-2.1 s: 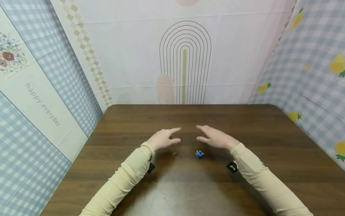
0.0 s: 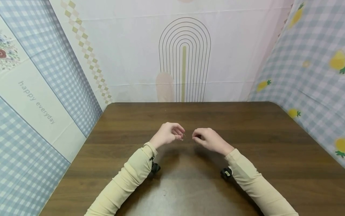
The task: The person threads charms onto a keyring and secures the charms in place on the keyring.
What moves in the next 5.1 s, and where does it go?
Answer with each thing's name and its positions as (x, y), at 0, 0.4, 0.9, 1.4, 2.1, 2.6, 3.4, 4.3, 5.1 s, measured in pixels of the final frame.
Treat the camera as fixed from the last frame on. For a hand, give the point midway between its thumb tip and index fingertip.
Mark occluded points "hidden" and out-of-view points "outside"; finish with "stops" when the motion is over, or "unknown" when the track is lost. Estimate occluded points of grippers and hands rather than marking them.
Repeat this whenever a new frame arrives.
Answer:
silver metal keyring: (182, 137) (183, 131) (183, 131) (183, 135) (184, 137) (184, 137) (183, 140) (184, 138) (188, 129)
small blue charm: (200, 138) (194, 134) (192, 135) (191, 138) (192, 140) (191, 140) (191, 142) (191, 142) (194, 134)
left hand: (184, 135) (185, 129) (186, 128) (184, 132) (186, 132) (187, 133) (185, 135) (184, 133) (187, 127)
right hand: (194, 138) (192, 129) (190, 129) (188, 132) (189, 134) (188, 134) (187, 138) (187, 136) (191, 128)

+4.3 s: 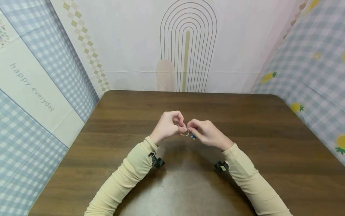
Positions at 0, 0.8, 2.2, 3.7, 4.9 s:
silver metal keyring: (185, 132) (190, 123) (196, 118) (193, 116) (188, 121)
small blue charm: (193, 136) (196, 128) (200, 121) (198, 122) (198, 127)
left hand: (185, 127) (190, 121) (195, 117) (193, 117) (188, 114)
right hand: (189, 130) (194, 122) (201, 115) (198, 116) (193, 121)

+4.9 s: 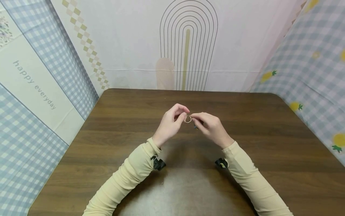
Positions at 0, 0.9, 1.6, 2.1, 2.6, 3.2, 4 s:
small blue charm: (197, 125) (204, 124) stops

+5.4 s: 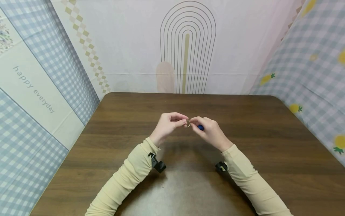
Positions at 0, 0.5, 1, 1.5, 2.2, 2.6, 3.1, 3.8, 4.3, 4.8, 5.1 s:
silver metal keyring: (187, 123) (190, 122) (189, 123) (189, 122) (190, 123) (189, 124) (190, 123) (187, 126) (186, 129) stops
left hand: (188, 120) (190, 120) (190, 121) (190, 119) (190, 121) (190, 122) (190, 121) (187, 124) (187, 127) stops
right hand: (192, 124) (195, 122) (193, 125) (193, 124) (195, 123) (194, 125) (195, 123) (193, 131) stops

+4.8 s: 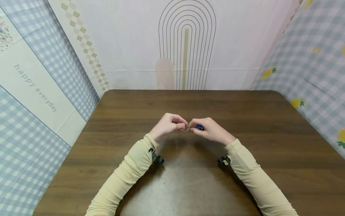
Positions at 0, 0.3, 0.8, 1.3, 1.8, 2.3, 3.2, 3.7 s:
silver metal keyring: (185, 128) (185, 127) (193, 126) (190, 121) (190, 124) (189, 121) (183, 139) (179, 147)
small blue charm: (200, 127) (201, 127) (205, 123) (203, 121) (203, 122) (203, 121) (195, 134) (191, 143)
left hand: (187, 125) (188, 126) (194, 127) (190, 121) (191, 122) (191, 119) (184, 136) (179, 145)
right hand: (191, 129) (191, 128) (193, 121) (193, 122) (195, 123) (193, 122) (193, 137) (191, 144)

